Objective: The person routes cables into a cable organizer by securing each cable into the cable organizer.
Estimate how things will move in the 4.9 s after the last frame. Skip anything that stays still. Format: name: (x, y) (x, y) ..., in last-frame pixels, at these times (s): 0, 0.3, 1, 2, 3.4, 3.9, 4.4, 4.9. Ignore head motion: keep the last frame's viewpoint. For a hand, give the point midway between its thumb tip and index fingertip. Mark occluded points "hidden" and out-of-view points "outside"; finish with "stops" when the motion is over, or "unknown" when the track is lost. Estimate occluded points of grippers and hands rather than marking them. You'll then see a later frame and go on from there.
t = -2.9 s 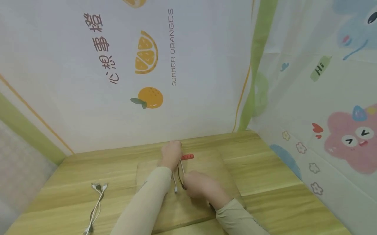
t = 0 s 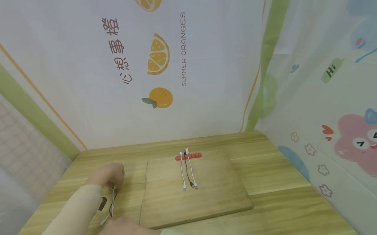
white cable: (112, 202) (118, 193) (137, 171) (150, 164) (194, 152) (196, 156) (195, 163) (195, 164)
left hand: (112, 182) (119, 177) (128, 158) (140, 151) (186, 136) (188, 142) (189, 150) (188, 151)

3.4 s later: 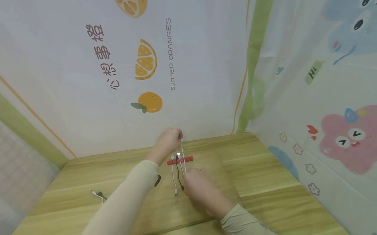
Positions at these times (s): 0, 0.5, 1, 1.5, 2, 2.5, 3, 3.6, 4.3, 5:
white cable: (183, 156) (186, 160) (185, 167) stops
left hand: (177, 140) (179, 145) (180, 153) (179, 154) (178, 154) (181, 154) (181, 155) (186, 157) (180, 152) (179, 154)

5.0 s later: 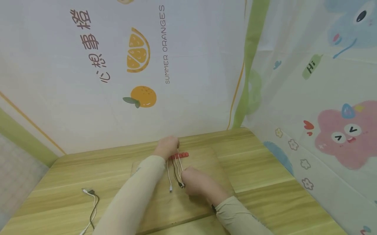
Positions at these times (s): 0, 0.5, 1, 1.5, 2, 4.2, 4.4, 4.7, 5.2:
right hand: (186, 187) (186, 187) (187, 188) (186, 188) (185, 188) outside outside outside outside

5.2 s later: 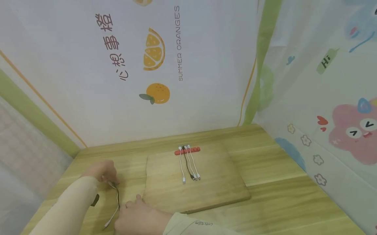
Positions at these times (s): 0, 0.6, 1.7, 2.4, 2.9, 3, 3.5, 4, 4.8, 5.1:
black cable: (118, 195) (125, 182) (185, 150) (195, 153) (197, 157) (197, 157) stops
left hand: (113, 180) (123, 167) (181, 135) (188, 140) (189, 144) (189, 144) (187, 145) (193, 148) (193, 151) (191, 152)
right hand: outside (125, 222) (186, 179) (201, 177) (201, 179) (202, 179) (201, 179) (202, 184) (201, 186) (202, 188)

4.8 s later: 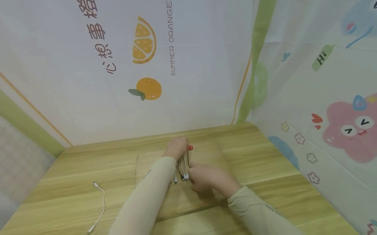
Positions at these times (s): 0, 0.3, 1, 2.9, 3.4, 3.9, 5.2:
white cable: (104, 207) (104, 207) (104, 207) (106, 207) (106, 215) (120, 194) (159, 163)
left hand: (186, 150) (184, 151) (180, 150) (96, 193) (102, 192) unknown

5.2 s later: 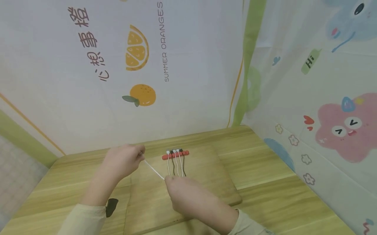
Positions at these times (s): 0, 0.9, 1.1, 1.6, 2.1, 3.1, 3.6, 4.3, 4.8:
white cable: (153, 169) (183, 160) (185, 156) (188, 158) (188, 160) stops
left hand: (140, 158) (176, 142) (178, 140) (181, 146) (183, 151) (182, 148) (183, 147) (183, 144) (184, 143)
right hand: (171, 194) (192, 184) stops

